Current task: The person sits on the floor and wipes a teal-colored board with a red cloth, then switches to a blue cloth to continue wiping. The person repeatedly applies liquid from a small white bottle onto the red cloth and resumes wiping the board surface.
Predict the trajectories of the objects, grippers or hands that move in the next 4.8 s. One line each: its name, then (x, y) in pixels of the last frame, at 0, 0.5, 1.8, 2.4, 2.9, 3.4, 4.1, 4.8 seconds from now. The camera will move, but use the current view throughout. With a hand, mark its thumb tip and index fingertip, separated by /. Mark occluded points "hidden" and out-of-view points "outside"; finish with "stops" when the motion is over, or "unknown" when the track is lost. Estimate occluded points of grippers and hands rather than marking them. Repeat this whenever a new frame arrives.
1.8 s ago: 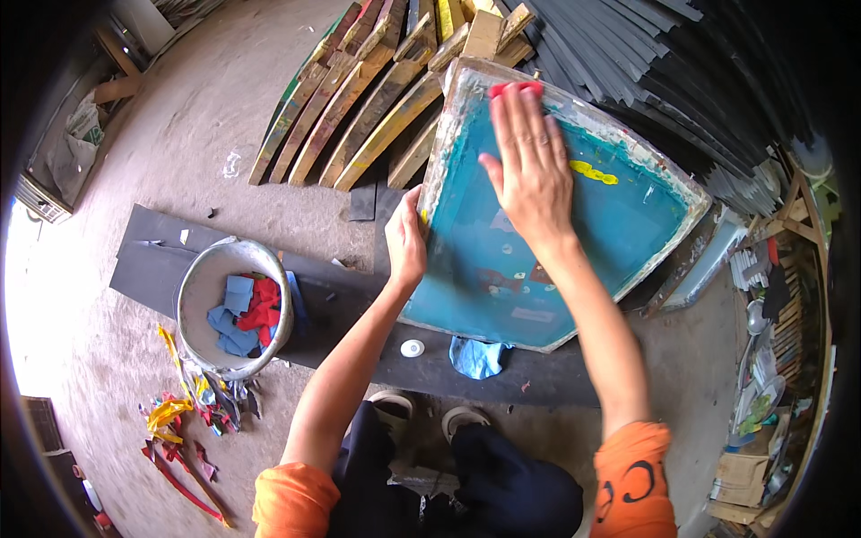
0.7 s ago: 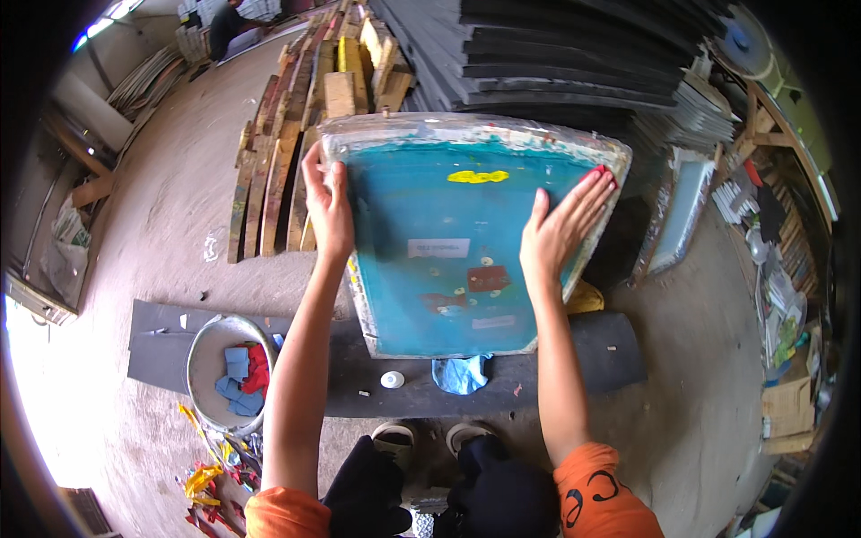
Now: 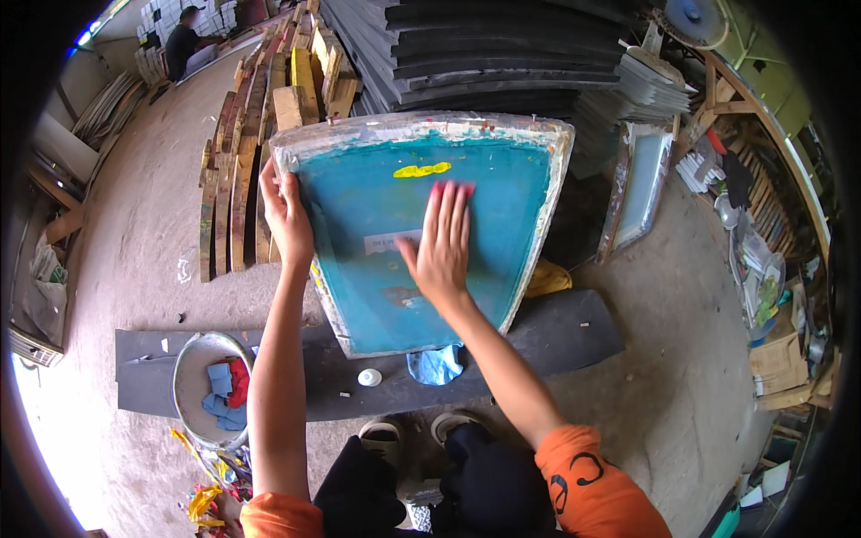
red cloth: (452, 194) (494, 210) (369, 326) (387, 341) (378, 332) (376, 337) (377, 308) (379, 272)
left hand: (286, 173)/(283, 157) (287, 170)/(282, 157) (307, 280)/(331, 266) (306, 292)/(334, 276) (357, 333)/(337, 327) (347, 336)/(335, 336) (341, 356)/(334, 358) (328, 339)/(327, 336)
right hand: (399, 237)/(444, 191) (450, 256)/(484, 210) (398, 349)/(363, 329) (413, 350)/(381, 339) (400, 345)/(369, 333) (397, 346)/(370, 333) (390, 330)/(367, 314) (373, 313)/(361, 283)

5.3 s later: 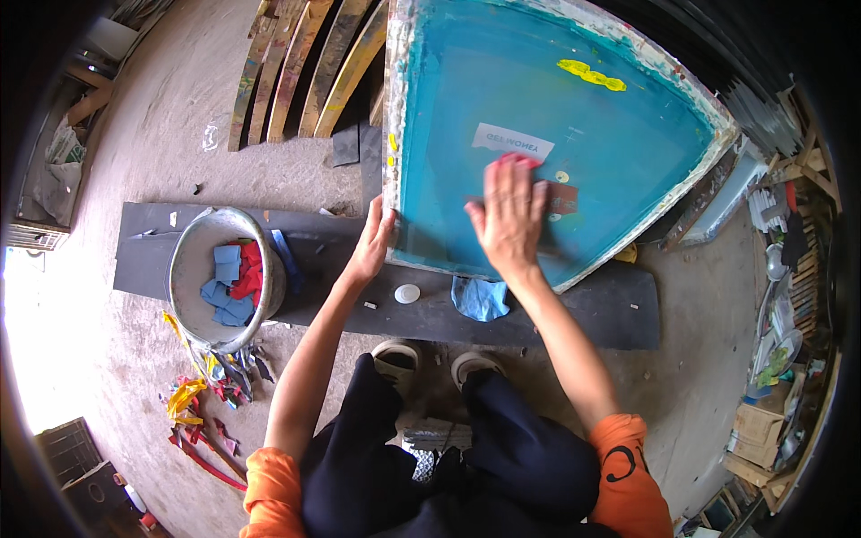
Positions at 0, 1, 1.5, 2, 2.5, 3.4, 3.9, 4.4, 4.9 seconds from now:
red cloth: (517, 164) (588, 237) (592, 214) (634, 182) (669, 175) (452, 232) (446, 256) (438, 292) (438, 292)
light blue cloth: (479, 297) (479, 297) (479, 297) (479, 297) (479, 297) (479, 297) (479, 297) (492, 299) (573, 154)
left hand: (392, 211)/(393, 193) (370, 216)/(367, 201) (371, 227)/(357, 198) (363, 218)/(353, 196) (357, 212)/(359, 200) (396, 207)/(406, 195) (394, 206)/(403, 198) (388, 211)/(399, 201) (388, 212)/(399, 198)
right hand: (466, 204)/(489, 163) (535, 254)/(569, 228) (512, 223)/(564, 204) (552, 181)/(614, 171) (590, 168)/(652, 163) (484, 260)/(449, 235) (462, 281)/(437, 259) (506, 298)/(515, 292) (599, 159)/(602, 145)

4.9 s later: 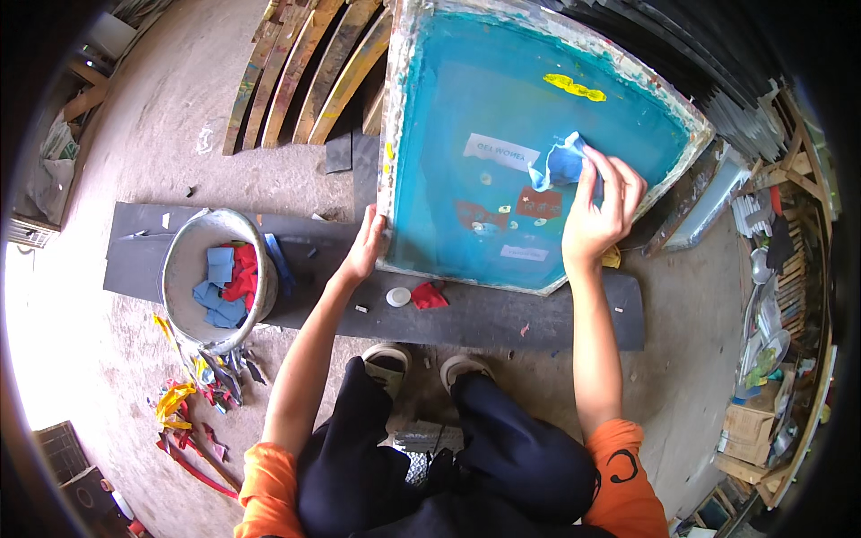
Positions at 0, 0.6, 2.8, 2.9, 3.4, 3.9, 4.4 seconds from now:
light blue cloth: (560, 161) (462, 149) (462, 293) (466, 298) (478, 313) stops
small white bottle: (398, 296) (398, 296) (398, 296) (398, 296) (398, 296) (402, 293) (419, 291)
left hand: (382, 216)/(392, 203) (386, 214)/(396, 205) (392, 224)/(384, 206) (393, 227)/(384, 207) (381, 289)/(372, 259) (411, 303)/(407, 279) (421, 304)/(418, 278)
right hand: (584, 166)/(587, 152) (458, 179)/(458, 136) (477, 304)/(459, 285) (479, 311)/(465, 290) (424, 305)/(424, 295) (454, 279)/(453, 275) (453, 285)/(447, 278)

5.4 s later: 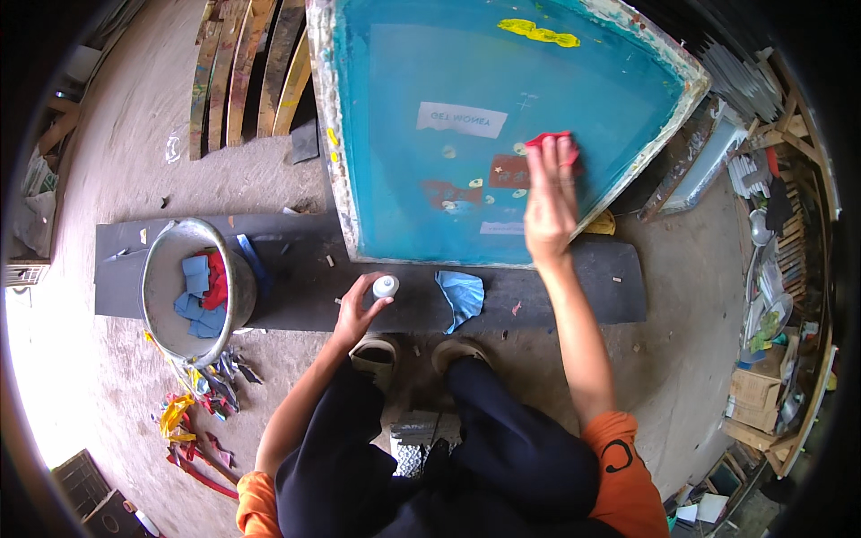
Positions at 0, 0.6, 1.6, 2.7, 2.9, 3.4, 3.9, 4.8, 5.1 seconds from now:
red cloth: (553, 147) (516, 158) (486, 173) (487, 170) (480, 165) (438, 181) (428, 160) (445, 152) (484, 154)
left hand: (391, 300)/(384, 278) (387, 311)/(381, 284) (334, 133)/(331, 124) (339, 137)/(329, 124) stops
right hand: (540, 176)/(540, 148) (516, 186)/(498, 166) (489, 199)/(478, 183) (509, 173)/(499, 163) (498, 173)/(489, 164) (454, 185)/(444, 175) (447, 169)/(434, 162) (461, 162)/(457, 159) (479, 174)/(476, 173)

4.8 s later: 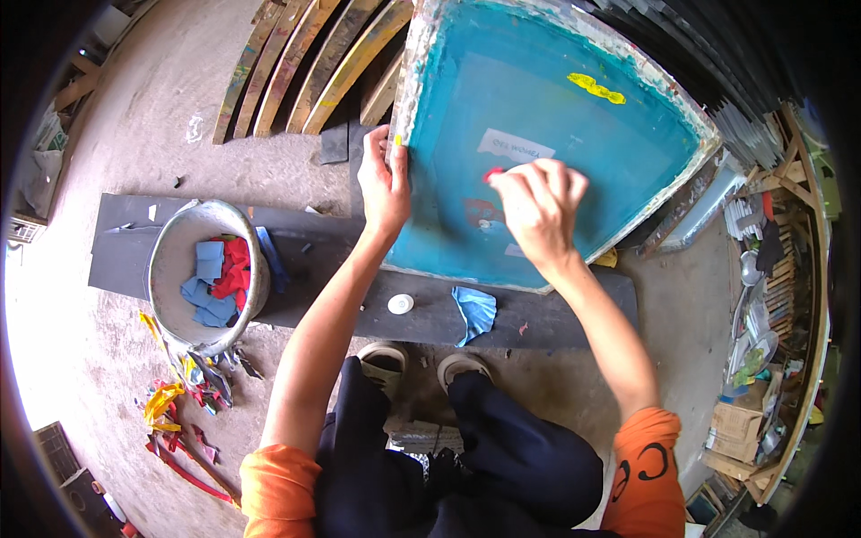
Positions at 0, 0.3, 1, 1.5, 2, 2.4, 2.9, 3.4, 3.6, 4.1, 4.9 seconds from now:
red cloth: (494, 175) (528, 182) (547, 186) (545, 205) (551, 208) (596, 195) (582, 176) (556, 184) (541, 256) (529, 304) (529, 304)
light blue cloth: (474, 312) (474, 312) (474, 312) (474, 312) (474, 312) (474, 312) (474, 312) (474, 312) (474, 312) (472, 313) (600, 187)
left hand: (401, 143)/(391, 131) (399, 143)/(389, 132) (390, 143)/(389, 132) (390, 145)/(383, 133) (389, 144)/(383, 134) (390, 145)/(384, 133) (387, 145)/(380, 134) (393, 145)/(385, 132) (389, 145)/(382, 133) (388, 142)/(377, 130) (387, 144)/(367, 133)
right hand: (507, 186)/(505, 183) (519, 200)/(518, 198) (537, 195)/(535, 194) (540, 202)/(539, 203) (548, 209)/(545, 209) (559, 207)/(559, 207) (550, 192)/(548, 191) (534, 200)/(536, 202) (528, 265)/(530, 266) (479, 303)/(485, 292) (570, 191)/(601, 168)

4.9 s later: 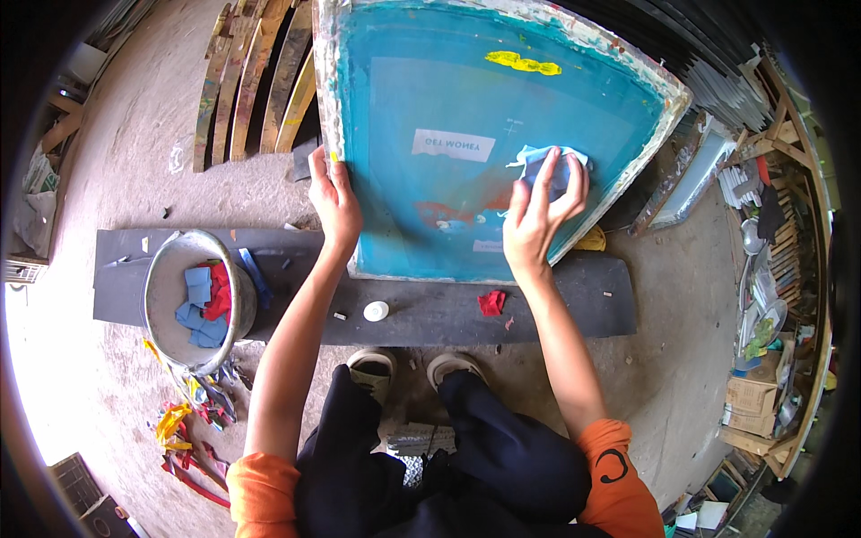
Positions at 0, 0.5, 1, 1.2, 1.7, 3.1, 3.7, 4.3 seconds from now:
red cloth: (492, 303) (492, 303) (492, 303) (492, 303) hidden (491, 304) (516, 303) (506, 460)
light blue cloth: (549, 169) (429, 228) (487, 158) (492, 163) (462, 210) (435, 316) stops
left hand: (335, 159)/(321, 149) (333, 159)/(315, 151) (333, 162)/(318, 152) (335, 159)/(318, 150) (328, 164)/(314, 151) (369, 206)/(328, 177) (364, 259)/(349, 219) (460, 318)/(445, 276)
right hand: (525, 178)/(555, 149) (441, 245)/(417, 217) (508, 186)/(498, 157) (478, 203)/(486, 169) (443, 239)/(467, 196) (478, 323)/(486, 296) (514, 282)/(520, 279) (519, 283)/(508, 271)

